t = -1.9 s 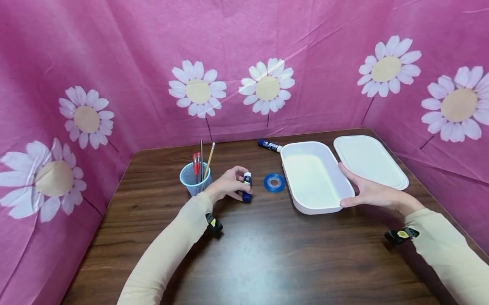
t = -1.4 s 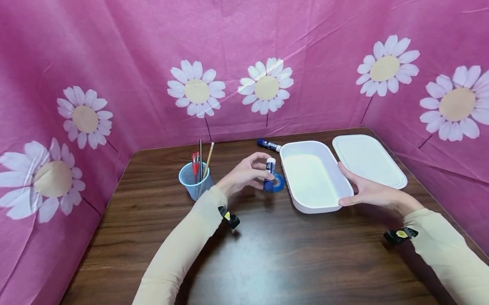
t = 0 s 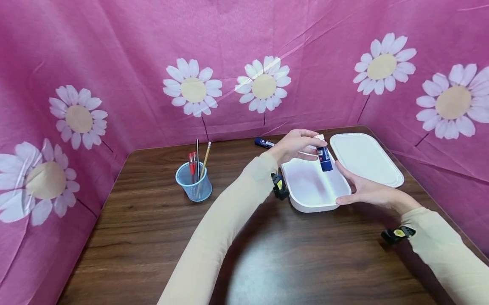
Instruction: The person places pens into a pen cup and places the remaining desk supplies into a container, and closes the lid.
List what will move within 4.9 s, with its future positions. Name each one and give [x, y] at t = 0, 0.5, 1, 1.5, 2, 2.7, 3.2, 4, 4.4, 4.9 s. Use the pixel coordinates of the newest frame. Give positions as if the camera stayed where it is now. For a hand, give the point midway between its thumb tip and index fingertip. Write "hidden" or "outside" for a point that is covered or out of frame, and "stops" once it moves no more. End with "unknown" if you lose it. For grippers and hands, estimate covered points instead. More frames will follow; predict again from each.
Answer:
blue glue stick: [323, 154] [323, 161] [322, 167] [320, 172] stops
left hand: [331, 140] [330, 146] [330, 155] [327, 163] [327, 159] [308, 141] [282, 156] [279, 179] [280, 183] [280, 183]

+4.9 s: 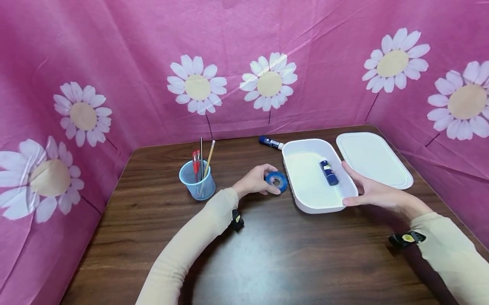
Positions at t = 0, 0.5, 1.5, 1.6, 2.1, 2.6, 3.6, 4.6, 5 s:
blue tape roll: [276, 182] [278, 177] [288, 165] [290, 165] [301, 158] [311, 145] [329, 152] [314, 173] [313, 174]
left hand: [285, 183] [283, 172] [292, 157] [295, 156] [305, 149] [316, 136] [334, 143] [318, 165] [319, 162]

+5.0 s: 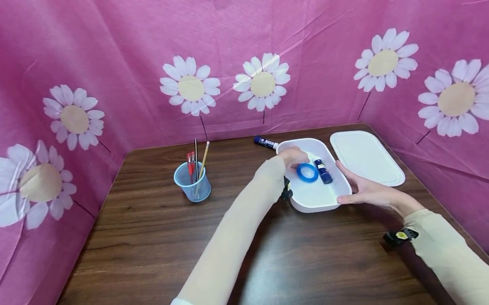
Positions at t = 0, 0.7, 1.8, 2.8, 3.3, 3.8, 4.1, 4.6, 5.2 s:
left hand: [313, 161] [318, 155] [265, 126] [265, 135] [269, 145] [270, 152] [269, 151] [268, 153] [274, 142]

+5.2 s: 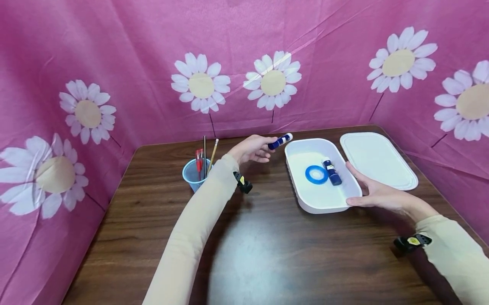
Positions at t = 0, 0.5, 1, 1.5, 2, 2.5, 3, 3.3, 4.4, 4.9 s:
blue glue stick: [280, 141] [299, 144] [310, 150] [308, 153] [311, 153] [310, 154] [308, 161] stops
left hand: [283, 142] [300, 144] [312, 144] [313, 147] [311, 149] [311, 149] [314, 149] [316, 143] [299, 169] [300, 173]

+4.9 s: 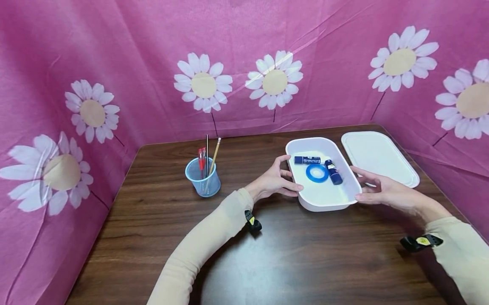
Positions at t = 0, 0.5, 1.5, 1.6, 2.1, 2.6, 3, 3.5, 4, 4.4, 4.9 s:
white plastic lid: [380, 158] [380, 158] [380, 158] [380, 158] [380, 160] [372, 163] [369, 167] [370, 163] [370, 161] stops
right hand: [362, 183] [362, 183] [412, 172] [417, 173] [416, 179] [415, 179] [416, 182] [410, 181] [394, 182] [391, 183] [389, 185]

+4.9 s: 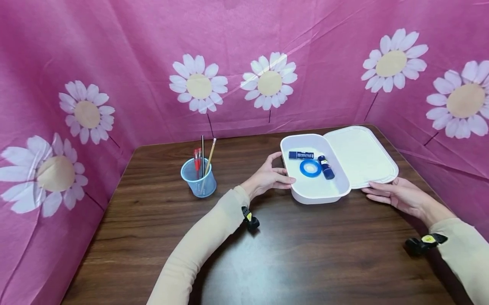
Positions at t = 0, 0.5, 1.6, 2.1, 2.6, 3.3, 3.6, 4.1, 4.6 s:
white plastic lid: [361, 157] [367, 151] [377, 144] [374, 149] [374, 145] [373, 139] [367, 140] [363, 133] [346, 138]
left hand: [294, 166] [294, 166] [294, 166] [294, 166] [295, 166] [295, 166] [295, 166] [300, 163] [308, 148]
right hand: [382, 184] [392, 173] [412, 151] [395, 174] unknown

